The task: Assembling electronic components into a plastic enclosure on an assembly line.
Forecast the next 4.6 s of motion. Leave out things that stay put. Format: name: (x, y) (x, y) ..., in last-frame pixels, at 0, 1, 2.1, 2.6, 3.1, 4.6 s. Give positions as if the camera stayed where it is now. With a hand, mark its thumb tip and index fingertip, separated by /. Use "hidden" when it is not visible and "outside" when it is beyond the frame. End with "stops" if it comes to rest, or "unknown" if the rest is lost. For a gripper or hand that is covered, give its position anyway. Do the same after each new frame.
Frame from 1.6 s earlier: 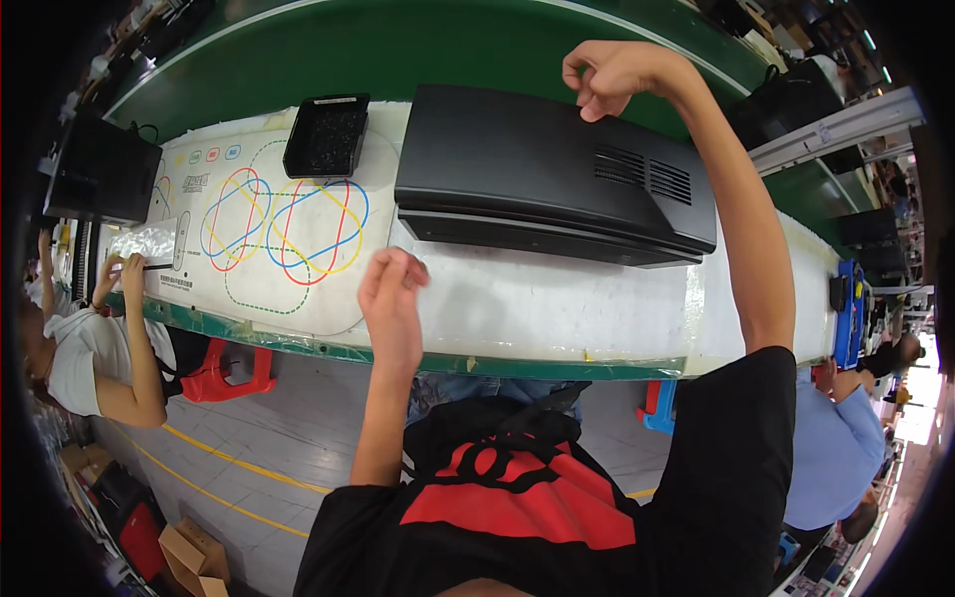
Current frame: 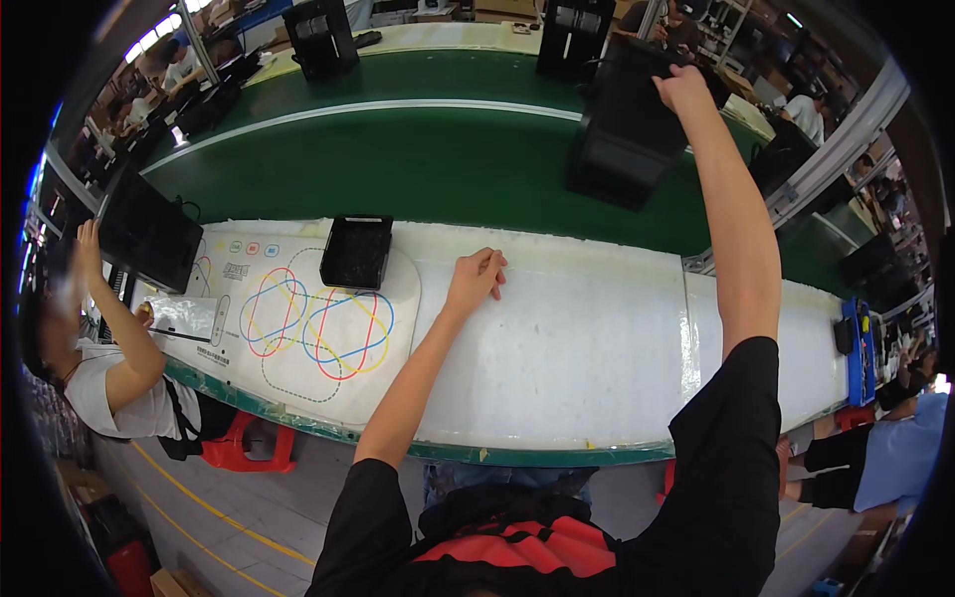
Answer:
black plastic enclosure: (630, 125) (677, 145) stops
left hand: (500, 255)/(505, 269) outside outside outside unknown
right hand: (663, 58)/(664, 61) (616, 384)/(617, 373) (623, 379)/(623, 374) (627, 382)/(624, 376) (613, 404)/(608, 398) outside

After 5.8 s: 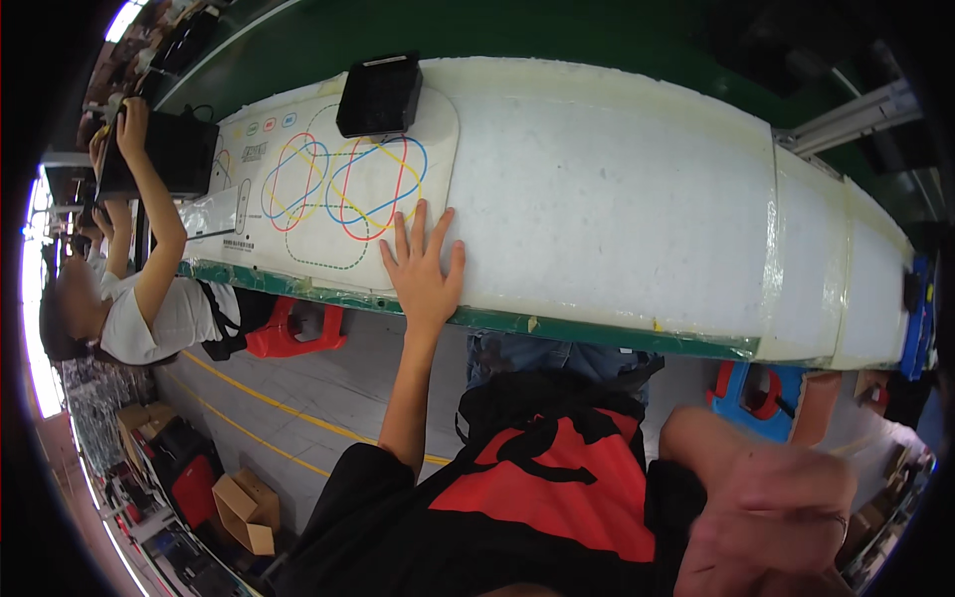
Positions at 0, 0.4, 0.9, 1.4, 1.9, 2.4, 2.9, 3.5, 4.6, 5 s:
black plastic enclosure with power cord: (167, 152) (167, 152) (167, 152) (167, 152) (167, 152) (235, 154) (218, 316) (302, 279) (627, 149) (627, 149)
right hand: outside (691, 281)/(699, 263) (671, 281)/(685, 265) (682, 279)/(694, 264) (683, 275)/(694, 260) (686, 275)/(696, 260) (562, 296)/(556, 289) (668, 317)/(644, 313) (823, 223)/(815, 202) (776, 305)/(780, 291)

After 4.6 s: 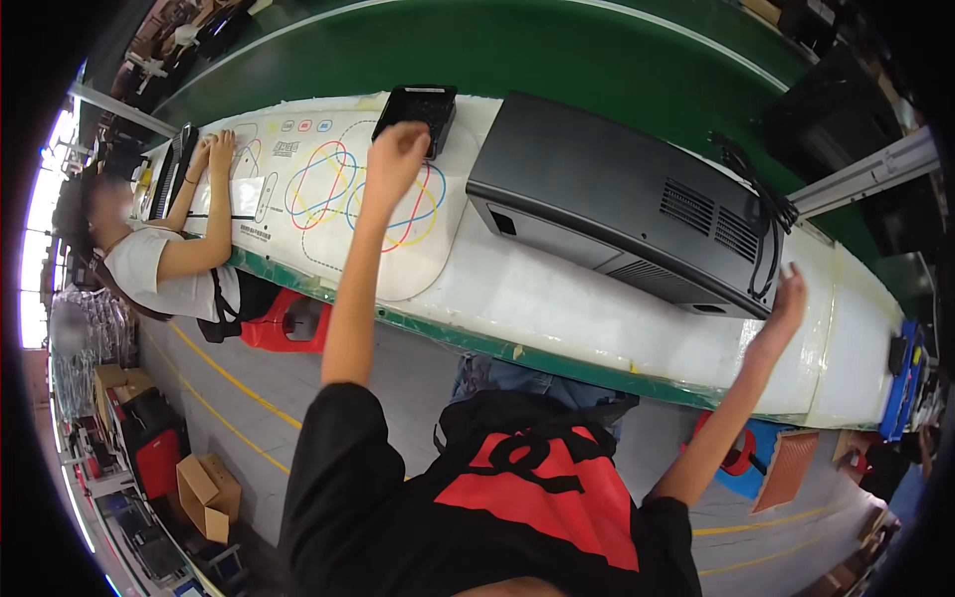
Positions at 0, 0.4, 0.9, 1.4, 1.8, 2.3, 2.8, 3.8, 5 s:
small black plug: hidden hidden hidden (537, 323) (607, 355) (764, 303) (763, 296) (765, 300) hidden
left hand: (429, 140)/(427, 133) (427, 115)/(422, 107) (403, 102)/(409, 104) (519, 320)/(547, 318) (598, 357)/(600, 346) (630, 367)/(626, 365) (620, 363)/(615, 363) (607, 345)/(599, 347) (593, 340)/(587, 342)
right hand: (799, 282)/(795, 264) (748, 358)/(754, 346) (759, 380)/(766, 370) (581, 337)/(609, 330) (624, 354)/(637, 359) (765, 316)/(787, 318) (768, 305)/(784, 302) (773, 306)/(785, 295) (772, 306)/(777, 298)

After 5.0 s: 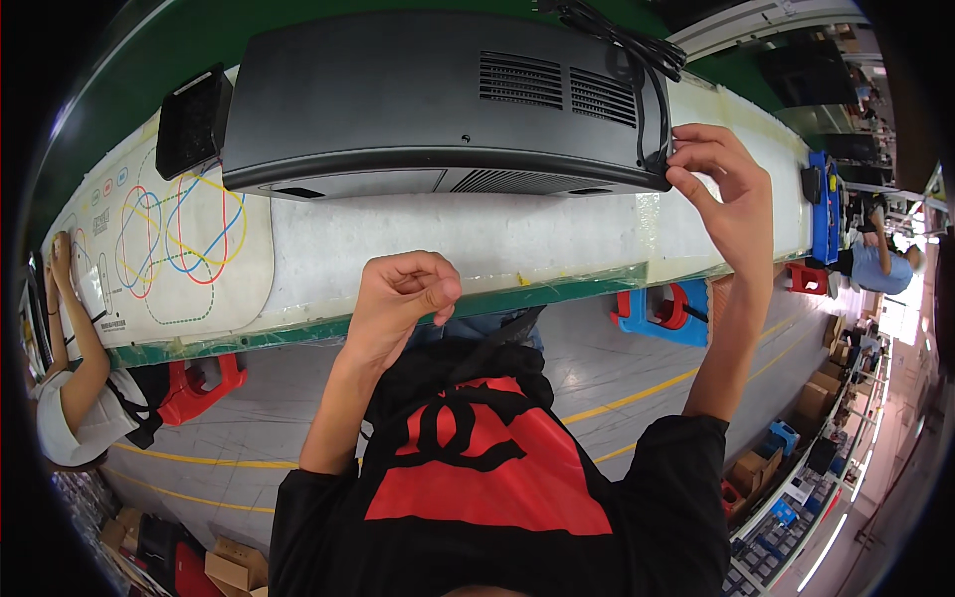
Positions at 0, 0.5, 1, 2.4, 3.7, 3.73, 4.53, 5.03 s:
left hand: (458, 286)/(454, 289) (450, 283)/(449, 286) (445, 274)/(447, 279) (506, 270)/(517, 266) (202, 116)/(195, 109) (202, 114)/(193, 105) (162, 180)/(188, 147) (373, 300)/(384, 290)
right hand: (674, 172)/(678, 161) (682, 166)/(687, 163) (658, 166)/(683, 148) (563, 275)/(595, 301) (672, 146)/(644, 106) (669, 142)/(643, 105) (660, 161)/(648, 113) (416, 293)/(396, 313)

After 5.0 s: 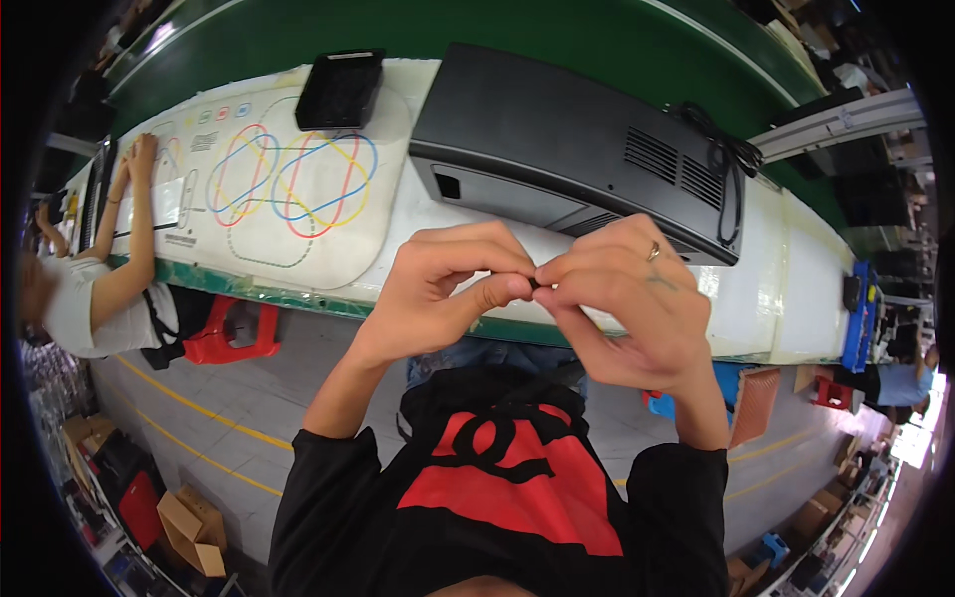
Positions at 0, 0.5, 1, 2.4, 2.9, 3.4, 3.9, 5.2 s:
black plastic enclosure with power cord: (575, 149) (575, 149) (575, 149) (602, 165) (574, 170) (587, 163) stops
left hand: (523, 283)/(532, 279) (563, 266)/(576, 279) (447, 279)/(464, 298) (388, 102)/(403, 96) (350, 87)/(346, 79) (354, 77)/(350, 76) (356, 81)/(350, 77) (601, 236)/(618, 220)
right hand: (560, 287)/(561, 288) (661, 197)/(694, 200) (641, 177)/(632, 141) (752, 228)/(735, 210) (675, 267)/(682, 259) (682, 267)/(690, 261) (677, 269)/(689, 259) (619, 264)/(668, 271)

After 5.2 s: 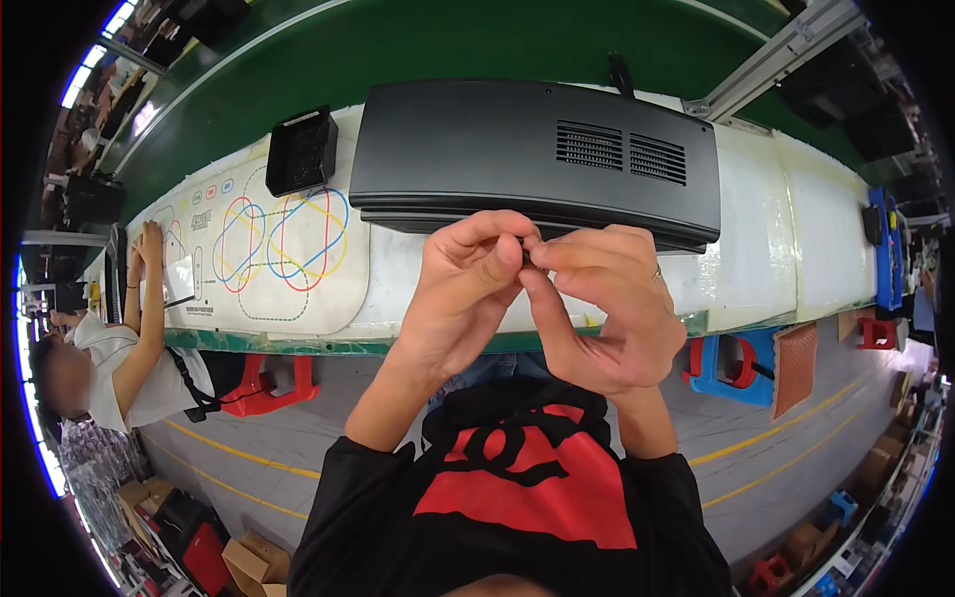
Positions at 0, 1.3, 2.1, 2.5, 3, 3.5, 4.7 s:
left hand: (501, 248)/(524, 224) (503, 132)/(500, 123) (532, 180)/(537, 106) (538, 169)/(537, 115) (533, 156)/(535, 112) (515, 156)/(505, 118) (454, 237)/(372, 185)
right hand: (542, 268)/(568, 269) (715, 120)/(707, 95) (567, 187)/(563, 188) (566, 169)/(593, 183) (579, 133)/(622, 125) (561, 91)/(560, 66) (704, 192)/(667, 140)

